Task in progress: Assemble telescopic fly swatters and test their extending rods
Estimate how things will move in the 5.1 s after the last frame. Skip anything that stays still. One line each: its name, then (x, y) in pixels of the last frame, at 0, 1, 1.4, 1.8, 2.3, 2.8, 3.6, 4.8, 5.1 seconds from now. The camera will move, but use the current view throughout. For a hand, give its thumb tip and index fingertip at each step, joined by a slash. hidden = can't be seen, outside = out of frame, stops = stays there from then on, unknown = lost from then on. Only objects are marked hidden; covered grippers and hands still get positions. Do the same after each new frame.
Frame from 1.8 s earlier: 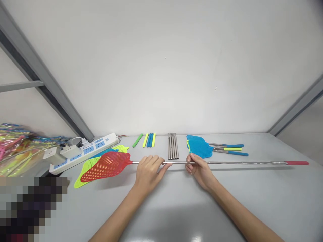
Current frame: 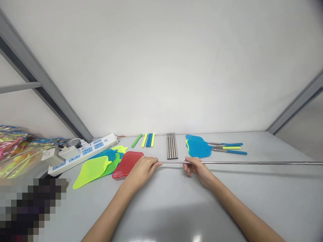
left hand: (161, 163)/(156, 171) (162, 165)/(156, 172) (163, 166)/(157, 172) (168, 168)/(161, 174) (168, 167)/(162, 175) (165, 165)/(158, 173) (166, 167)/(159, 173) (169, 170)/(162, 175) (169, 171)/(163, 176)
right hand: (186, 157)/(187, 171) (187, 158)/(185, 174) (186, 158)/(185, 175) (185, 160)/(182, 178) (185, 157)/(185, 171) (193, 154)/(190, 166) (189, 156)/(187, 170) (186, 160)/(191, 176) (185, 161)/(189, 178)

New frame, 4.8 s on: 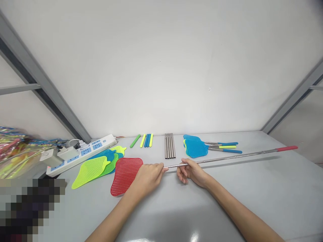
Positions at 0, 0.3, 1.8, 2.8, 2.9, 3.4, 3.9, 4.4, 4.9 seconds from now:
left hand: (166, 168)/(160, 174) (167, 169)/(160, 175) (160, 166)/(155, 174) (161, 167)/(158, 175) (161, 167)/(158, 175) (164, 169)/(161, 177) (165, 170)/(161, 179) stops
right hand: (183, 159)/(187, 174) (182, 160)/(186, 176) (187, 156)/(193, 168) (185, 157)/(188, 171) (185, 157)/(188, 171) (182, 159)/(185, 173) (181, 160)/(183, 175) (180, 161)/(181, 176) (179, 162)/(181, 177)

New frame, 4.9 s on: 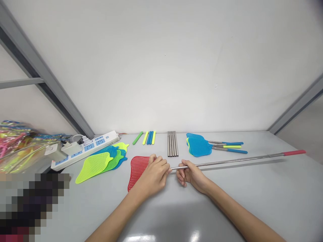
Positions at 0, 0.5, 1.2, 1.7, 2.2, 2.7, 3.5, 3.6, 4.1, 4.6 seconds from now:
red telescopic fly swatter: (219, 162) (219, 159) (230, 160) (228, 160) (226, 161) (229, 163) (208, 148) (206, 148) (206, 154) (205, 157)
left hand: (169, 169)/(166, 177) (171, 169)/(168, 176) (156, 152)/(150, 147) (157, 154)/(151, 151) (157, 154)/(150, 149) (154, 152)/(151, 149) (137, 144)/(137, 143) (136, 143)/(136, 143) (142, 143)/(140, 140) (144, 144)/(141, 139)
right hand: (183, 160)/(184, 175) (184, 159)/(185, 174) (189, 154)/(193, 166) (188, 156)/(191, 168) (188, 156)/(190, 169) (186, 156)/(187, 170) (206, 143)/(211, 151) (209, 143)/(213, 151) (213, 150)/(214, 157) (213, 153)/(214, 159)

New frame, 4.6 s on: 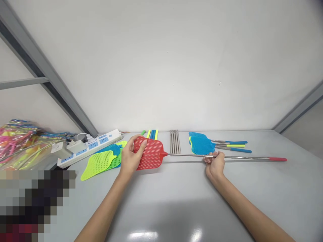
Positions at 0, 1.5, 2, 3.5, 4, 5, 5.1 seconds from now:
red telescopic fly swatter: (208, 156) (213, 158) (213, 160) (217, 164) stops
left hand: (146, 143)/(144, 138) (157, 150)/(153, 145) (159, 153)/(155, 147) (162, 156)/(159, 152) (162, 157)/(159, 152) stops
right hand: (216, 152)/(217, 158) (214, 153)/(214, 161) (212, 155)/(211, 163) (207, 158)/(203, 169) (204, 158)/(199, 170) (199, 159)/(195, 173) (199, 159)/(195, 174)

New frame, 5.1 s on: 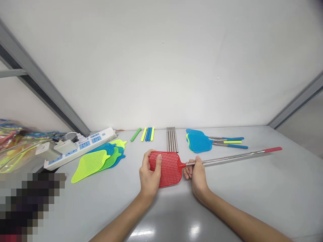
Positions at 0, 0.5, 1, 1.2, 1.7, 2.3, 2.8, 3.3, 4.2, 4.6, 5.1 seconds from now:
red telescopic fly swatter: (215, 160) (214, 160) (212, 161) (214, 160) (203, 154) (201, 148) (203, 147) (201, 147) (202, 148) (205, 148) (205, 148)
left hand: (160, 158)/(156, 153) (162, 158)/(158, 153) (163, 159)/(159, 154) (162, 156)/(160, 152) (155, 150)/(154, 144) (146, 142)/(145, 139) (145, 142)/(144, 139) (144, 143)/(141, 138) (146, 145)/(145, 140) (145, 146)/(146, 141) (141, 146)/(145, 142)
right hand: (197, 157)/(192, 172) (196, 158)/(191, 172) (196, 158)/(191, 171) (195, 156)/(189, 169) (193, 150)/(197, 163) (209, 140)/(210, 149) (215, 139)/(217, 148) (216, 140)/(218, 147) (215, 141)/(218, 149) stops

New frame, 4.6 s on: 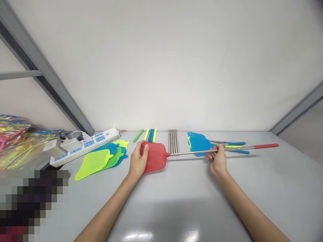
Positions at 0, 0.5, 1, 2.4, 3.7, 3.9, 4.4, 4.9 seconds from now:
left hand: (148, 147)/(149, 142) (144, 146)/(148, 143) (142, 148)/(147, 142) (143, 144)/(145, 144) (145, 146)/(147, 145) (145, 147)/(147, 147) (145, 148)/(146, 149) (146, 147)/(149, 147)

